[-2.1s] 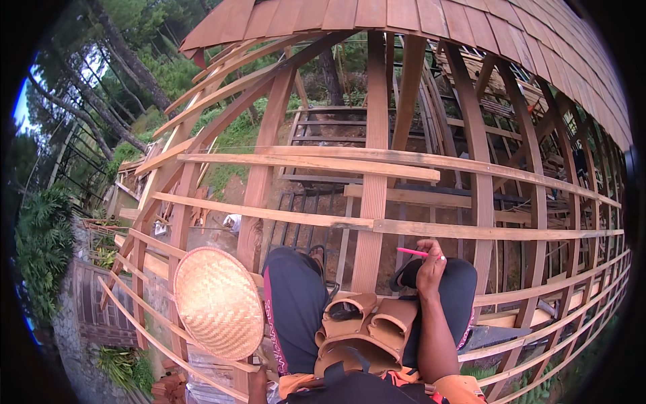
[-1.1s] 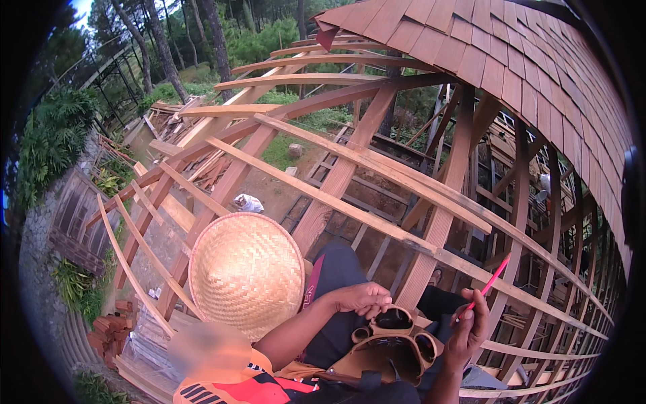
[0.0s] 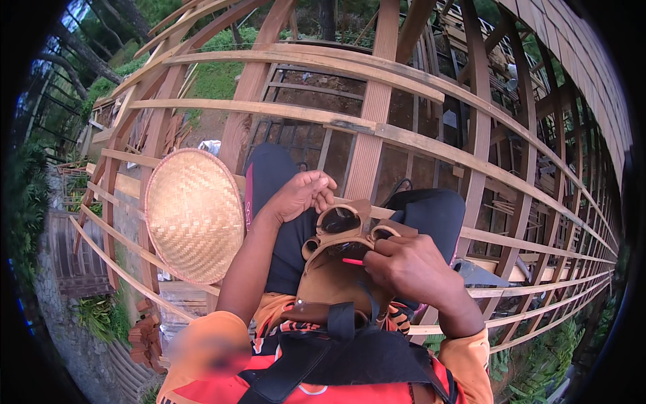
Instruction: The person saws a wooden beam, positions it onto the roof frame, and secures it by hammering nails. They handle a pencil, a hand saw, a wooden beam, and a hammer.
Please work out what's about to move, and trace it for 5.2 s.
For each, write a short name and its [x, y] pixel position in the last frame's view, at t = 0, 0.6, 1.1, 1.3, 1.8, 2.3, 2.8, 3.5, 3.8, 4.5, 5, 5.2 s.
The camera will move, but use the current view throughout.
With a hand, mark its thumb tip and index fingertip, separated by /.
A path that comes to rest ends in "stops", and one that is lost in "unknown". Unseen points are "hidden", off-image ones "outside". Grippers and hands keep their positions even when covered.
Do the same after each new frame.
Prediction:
short light wooden beam: [303, 61] [303, 65] [317, 75] [314, 74] [359, 92] [345, 113] [327, 101] [307, 108] [307, 109] [307, 109] [307, 109] [322, 96]
hand saw: [478, 274] [478, 274] [478, 274] [478, 274] [478, 274] [471, 280] [500, 298] [415, 138] [385, 138] [334, 54] [389, 107] [399, 156]
woven conical straw hat: [195, 216] [195, 216] [195, 216] [195, 216] [195, 216] [195, 216] [195, 216] [195, 216] [195, 216] [162, 203] [151, 199] [150, 195]
left hand: [325, 178]/[333, 187] [234, 72]/[234, 54] [226, 68]/[232, 57] [210, 62]/[217, 48] [292, 123]/[287, 102] [342, 131]/[323, 117] [322, 114]/[302, 111] [282, 140]/[267, 132] [235, 259]/[249, 262] [184, 244]/[193, 247] [172, 249]/[180, 255] [238, 145]/[240, 148]
right hand: [377, 270]/[376, 260] [399, 204]/[401, 200] [390, 190]/[393, 191] [389, 190]/[392, 190] [453, 253]/[456, 248] [439, 281]/[449, 270] [480, 305]/[495, 311] [444, 210]/[456, 187] [394, 199]/[405, 170] [326, 114]/[311, 101] [396, 170]/[409, 148] [434, 215]/[449, 190]

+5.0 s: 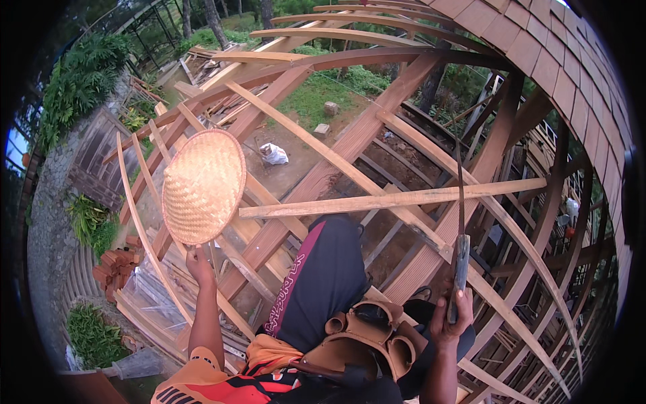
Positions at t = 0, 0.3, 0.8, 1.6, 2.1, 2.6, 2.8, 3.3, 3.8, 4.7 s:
short light wooden beam: [399, 199] [414, 199] [536, 254] [536, 254] [536, 254] [536, 254] [536, 254] [466, 211] [471, 214] [476, 212]
hand saw: [462, 237] [448, 279] [451, 258] [459, 275] [460, 284] [459, 283] [458, 280] [452, 273] [451, 279] [461, 285]
left hand: [199, 242]/[204, 251] [318, 202]/[317, 205] [441, 342]/[475, 307] [409, 245]/[413, 210] [380, 129]/[371, 111] [414, 230]/[421, 198] [412, 192]/[409, 164] [372, 211]/[372, 179] [371, 208]/[374, 181] [362, 198]/[363, 176]
right hand: [440, 295]/[461, 285] [448, 341]/[470, 324] [462, 329]/[461, 307] [460, 327]/[460, 305] [455, 328]/[458, 306] [456, 333]/[458, 312] [459, 332]/[462, 311] [460, 333]/[456, 307] stops

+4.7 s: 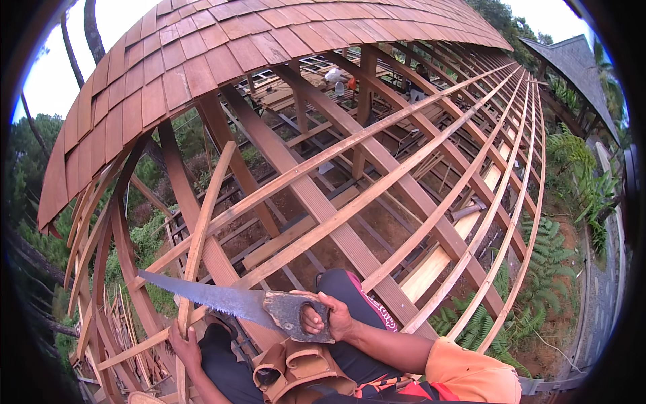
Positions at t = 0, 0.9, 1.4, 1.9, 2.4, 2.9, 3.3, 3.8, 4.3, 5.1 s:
left hand: [191, 331]/[175, 321] [187, 331]/[172, 321] [188, 331]/[172, 320] [188, 329]/[172, 321] [188, 329]/[171, 321] [189, 330]/[172, 321] [188, 330]/[172, 320] [188, 330]/[173, 321] [170, 318]/[169, 318] [173, 312]/[169, 320]

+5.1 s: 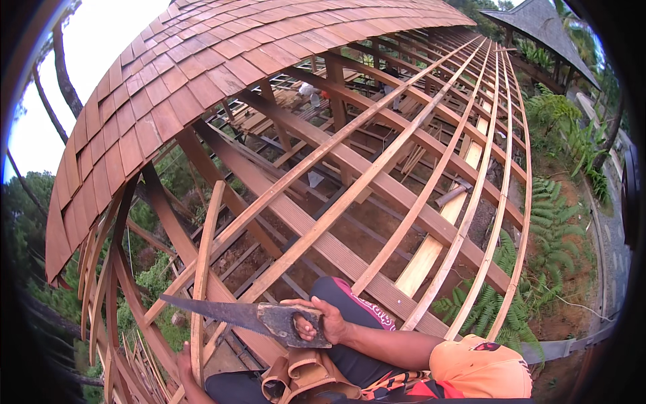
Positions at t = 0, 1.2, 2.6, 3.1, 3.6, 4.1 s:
left hand: [189, 344]/[186, 353] [246, 355]/[244, 355] [246, 356]/[244, 356] [252, 356]/[248, 355] [255, 352]/[250, 352] [252, 349]/[248, 349]
right hand: [315, 295]/[282, 304] [317, 293]/[282, 304] [318, 295]/[283, 305] [323, 293]/[287, 305] [333, 286]/[294, 300] [337, 284]/[297, 299]

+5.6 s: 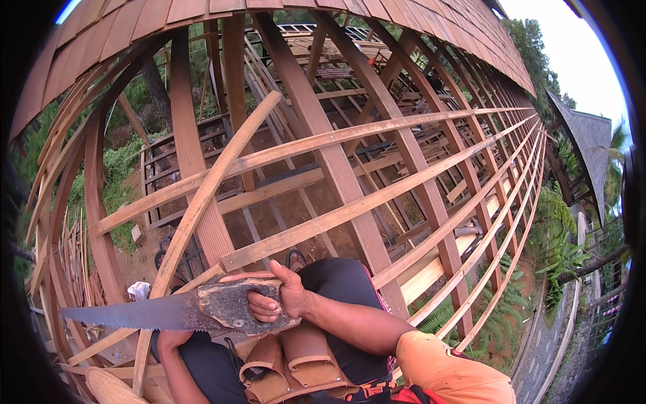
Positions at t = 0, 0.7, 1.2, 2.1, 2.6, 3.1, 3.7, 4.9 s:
hand saw: [184, 312] [200, 276] [201, 280] [220, 257] [196, 304] [194, 327] [222, 243] [198, 312]
left hand: [191, 314]/[189, 302] [203, 316]/[201, 306] [201, 317]/[207, 312] [200, 311]/[200, 303] [196, 313]/[194, 303] [196, 317]/[196, 305] [197, 310]/[199, 305] [190, 315]/[183, 301]
right hand: [271, 257]/[224, 280] [305, 245]/[248, 260] [304, 246]/[246, 264] [290, 260]/[257, 253] [269, 286]/[232, 282] [260, 299]/[225, 300] [305, 239]/[282, 253] [261, 287]/[227, 288]

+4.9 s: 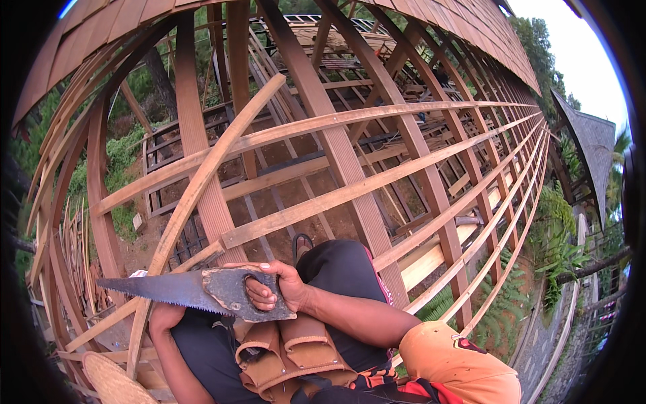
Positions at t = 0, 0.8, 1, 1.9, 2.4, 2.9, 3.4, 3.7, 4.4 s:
short light wooden beam: [183, 212] [183, 212] [183, 212] [177, 240] [179, 243] [182, 246] [196, 251] stops
hand saw: [197, 290] [203, 266] [227, 223] [223, 259] [276, 320] [219, 297] [215, 301] [279, 334] [215, 293]
left hand: [189, 297]/[183, 283] [195, 285]/[199, 286] [200, 293]/[203, 286] [151, 271]/[150, 273] [161, 257]/[160, 274] [166, 262]/[170, 284] [178, 261]/[179, 283] stops
right hand: [261, 265]/[227, 266] [289, 244]/[246, 244] [319, 217]/[308, 247] [293, 286]/[269, 248] [301, 345]/[284, 310] [265, 322]/[247, 292] [255, 329]/[239, 295] [340, 364]/[323, 331] [258, 318]/[240, 289]

